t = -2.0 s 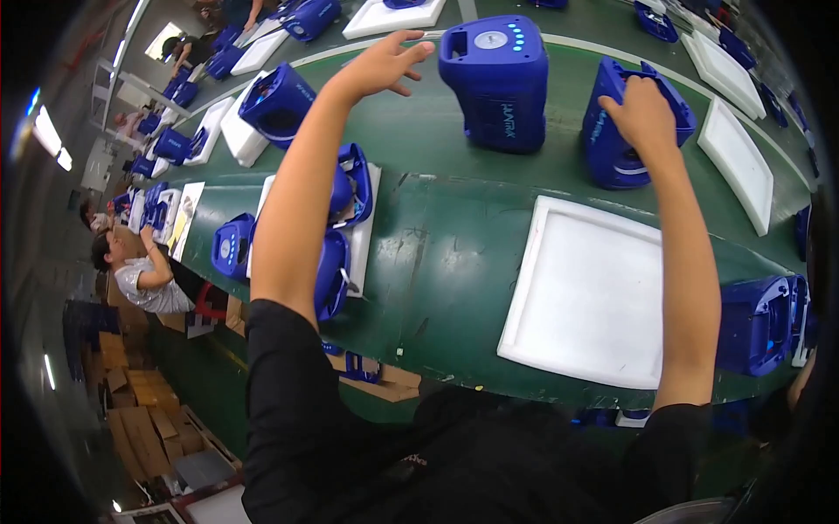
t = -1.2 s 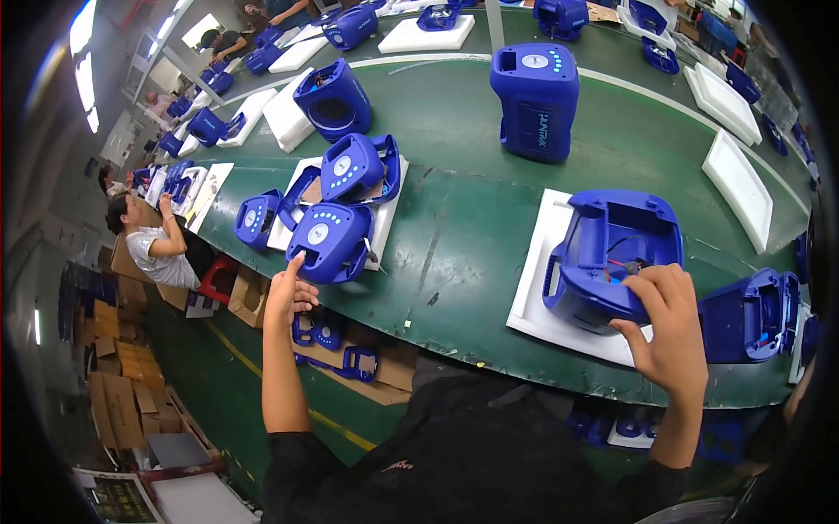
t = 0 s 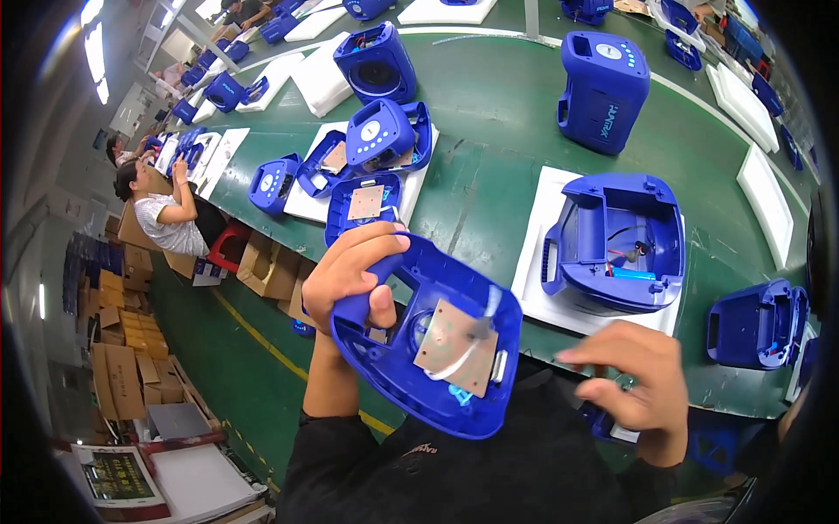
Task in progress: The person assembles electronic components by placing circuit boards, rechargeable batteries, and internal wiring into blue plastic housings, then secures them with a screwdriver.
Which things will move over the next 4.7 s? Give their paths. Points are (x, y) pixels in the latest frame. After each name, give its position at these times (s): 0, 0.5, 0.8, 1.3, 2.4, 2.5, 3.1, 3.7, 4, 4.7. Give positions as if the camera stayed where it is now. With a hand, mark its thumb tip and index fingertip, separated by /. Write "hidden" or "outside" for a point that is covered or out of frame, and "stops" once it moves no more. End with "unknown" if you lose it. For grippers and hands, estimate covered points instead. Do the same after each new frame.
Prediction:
blue top cover with buttons: (430, 335) (434, 325) (490, 317) (517, 325) (543, 369) (551, 365) (617, 310) (615, 307) (617, 306) (623, 295)
left hand: (395, 280)/(358, 265) (407, 317)/(373, 333) (415, 313)/(397, 314) (440, 302)/(430, 306) (472, 354)/(475, 324) (479, 349)/(481, 321) (543, 296)/(558, 255) (566, 350)/(548, 275) (565, 349)/(551, 273) (577, 331)/(541, 277)
right hand: (570, 386)/(574, 351) (462, 327)/(466, 310) (472, 328)/(467, 300) (496, 333)/(486, 308) (589, 340)/(589, 325) (601, 342)/(602, 327) (619, 231)/(619, 233) (607, 241)/(607, 255) (612, 241)/(605, 260) (620, 237)/(627, 255)

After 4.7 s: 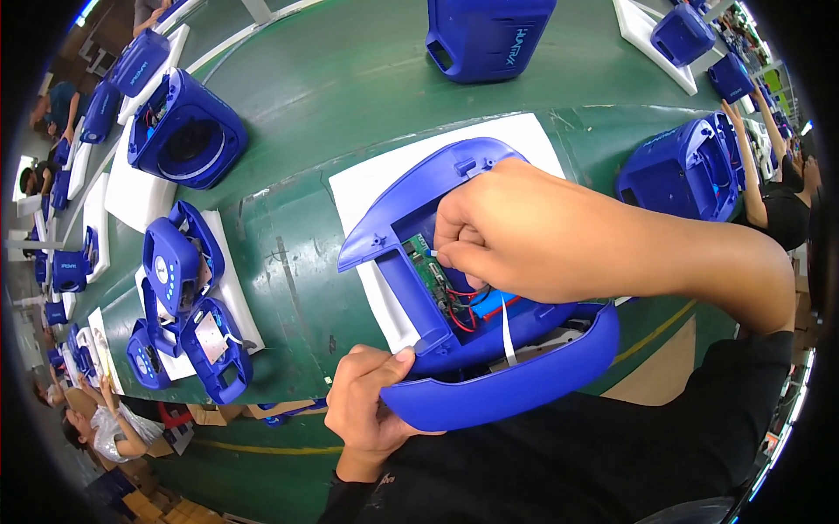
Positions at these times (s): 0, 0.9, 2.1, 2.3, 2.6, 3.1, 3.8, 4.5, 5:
blue speaker housing: (456, 255) (456, 255) (456, 255) (456, 255) (456, 255) (456, 255) (456, 255) (464, 271) (462, 263)
blue top cover with buttons: (505, 380) (505, 381) (505, 354) (500, 352) (503, 344) (492, 325) (487, 261) (457, 248) (454, 243)
left hand: (472, 414)/(397, 356) (464, 402)/(398, 357) (450, 367)/(408, 348) (433, 363)/(402, 351) (435, 362)/(407, 348) (424, 361)/(398, 345) (388, 278)/(342, 224) (363, 252)/(353, 229) (365, 244)/(335, 207)
right hand: (467, 252)/(491, 261) (474, 255)/(480, 265) (454, 257)/(466, 252) (450, 254)/(461, 248) (456, 252)/(460, 248) (501, 230)/(504, 214) (599, 248)/(583, 191) (551, 231)/(541, 177) (549, 226)/(536, 163)

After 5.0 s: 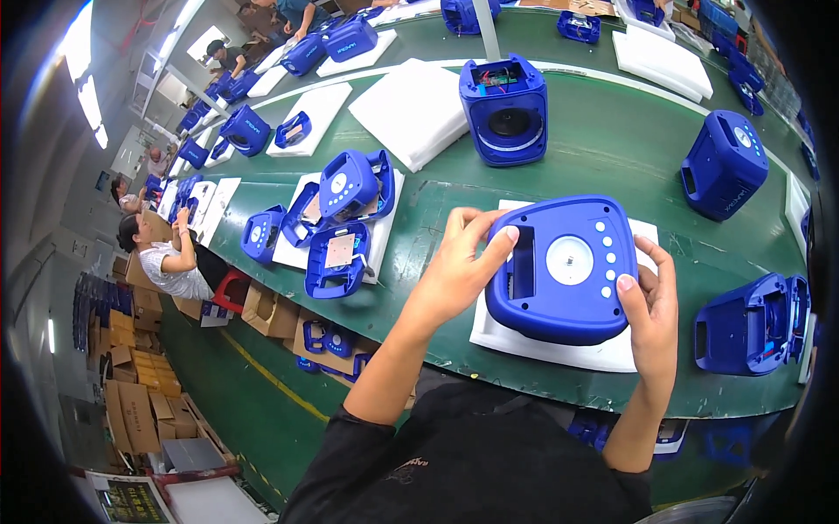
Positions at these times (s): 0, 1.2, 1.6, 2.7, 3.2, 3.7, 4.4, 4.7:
blue speaker housing: (561, 288) (575, 230) (655, 141) (684, 152) stops
blue top cover with buttons: (564, 262) (560, 242) (662, 100) (700, 117) stops
blue speaker housing: (505, 110) (505, 110) (505, 110) (551, 116) (569, 261) (564, 273) stops
blue top cover with buttons: (337, 259) (337, 259) (337, 259) (337, 259) (335, 258) (337, 284) (423, 375) (465, 382)
left hand: (514, 231)/(504, 208) (467, 245)/(472, 188) (523, 291)/(531, 265) (347, 306)/(338, 280) (342, 298)/(335, 282) (326, 325)/(313, 306) (371, 407)/(364, 372) (423, 419)/(431, 379)
right hand: (625, 275)/(635, 241) (617, 261)/(655, 186) (700, 111)/(697, 111) (539, 101)/(564, 90) (583, 335)/(589, 288) (629, 274)/(627, 245) (623, 253)/(633, 216) (491, 419)/(465, 401)

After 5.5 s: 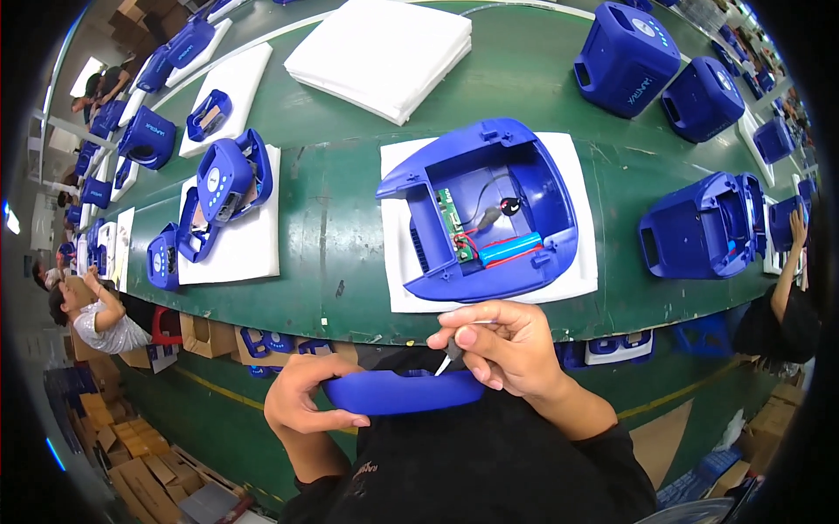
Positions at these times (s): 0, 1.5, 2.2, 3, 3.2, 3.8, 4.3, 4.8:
blue top cover with buttons: (404, 390) (446, 391) (483, 295) (490, 279) stops
left hand: (366, 422)/(362, 380) (385, 398)/(383, 376) (439, 331)/(415, 275) (447, 335)/(430, 262) (447, 336)/(429, 263) (448, 332)/(429, 264) (448, 334)/(429, 263) (441, 331)/(427, 263)
right hand: (463, 334)/(437, 314) (542, 314)/(506, 297) (445, 187)/(455, 193) (481, 210)/(491, 218) (479, 211)/(490, 220) (483, 208)/(493, 219) (480, 208)/(492, 221) (477, 208)/(487, 218)

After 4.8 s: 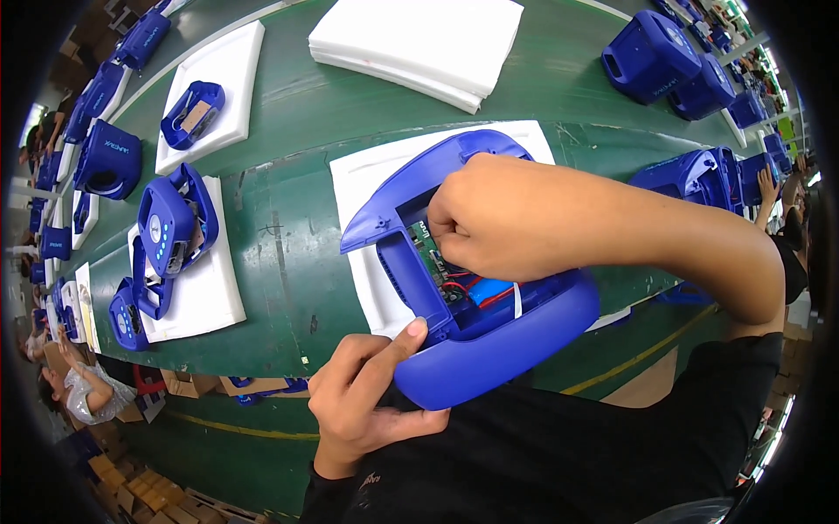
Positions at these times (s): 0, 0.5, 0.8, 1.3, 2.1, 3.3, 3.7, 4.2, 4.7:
blue speaker housing: (452, 240) (452, 240) (452, 240) (452, 240) (452, 240) (429, 255) (375, 264) (362, 225) outside
blue top cover with buttons: (498, 345) (499, 348) (498, 350) (496, 359) (497, 349) (421, 219) (289, 307) (286, 283) outside
left hand: (442, 384)/(416, 320) (442, 384)/(418, 319) (442, 384)/(416, 319) (437, 378)/(415, 317) (429, 375)/(403, 313) (325, 228)/(324, 195) (246, 316)/(261, 277) (228, 297)/(233, 244) (300, 164)/(305, 146)
right hand: (463, 239)/(474, 244) (465, 241)/(480, 243) (458, 242)/(475, 246) (468, 258)/(477, 257) (479, 199)/(486, 211) (488, 202)/(476, 161) (301, 388)/(300, 266) (308, 374)/(281, 225) outside

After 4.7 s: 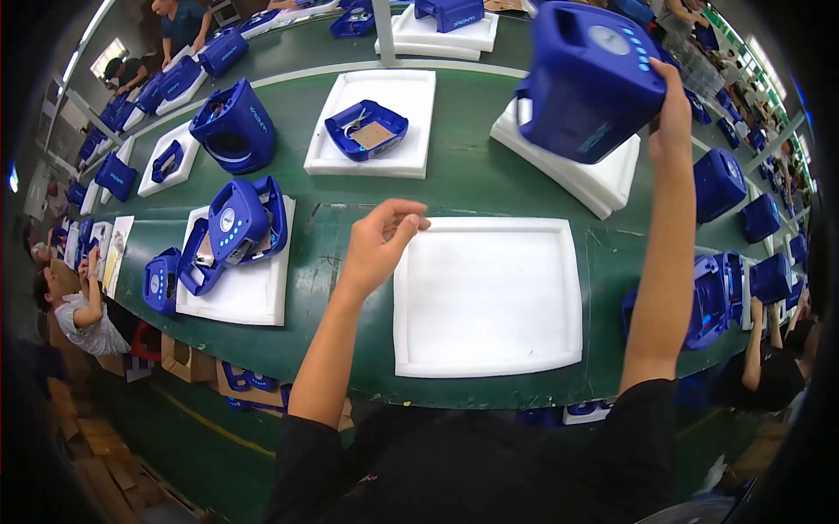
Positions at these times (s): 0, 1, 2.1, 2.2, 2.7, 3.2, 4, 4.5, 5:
blue speaker housing: (583, 94) (624, 132) stops
blue top cover with buttons: (606, 45) (644, 98) stops
blue top cover with buttons: (367, 131) (355, 121) (393, 347) (397, 348) (432, 315) (344, 410) (344, 435) (350, 423) (343, 412)
blue speaker housing: (695, 301) (695, 301) (695, 301) (695, 301) (644, 311) (478, 289) (401, 270) stops
left hand: (412, 216)/(416, 203) (257, 183)/(257, 177) (362, 307)/(374, 302) (370, 303)/(387, 303) (402, 292)/(421, 289) (338, 358)/(334, 358) (330, 418)/(316, 412) (329, 420)/(325, 409) (322, 402)/(315, 391)
right hand: (652, 58)/(640, 65) (421, 124)/(421, 113) (667, 326)/(684, 317) (663, 333)/(686, 321) (649, 286)/(678, 275) (463, 240)/(502, 230) (374, 396)/(389, 416) (363, 376)/(350, 373) (371, 362)/(357, 357)

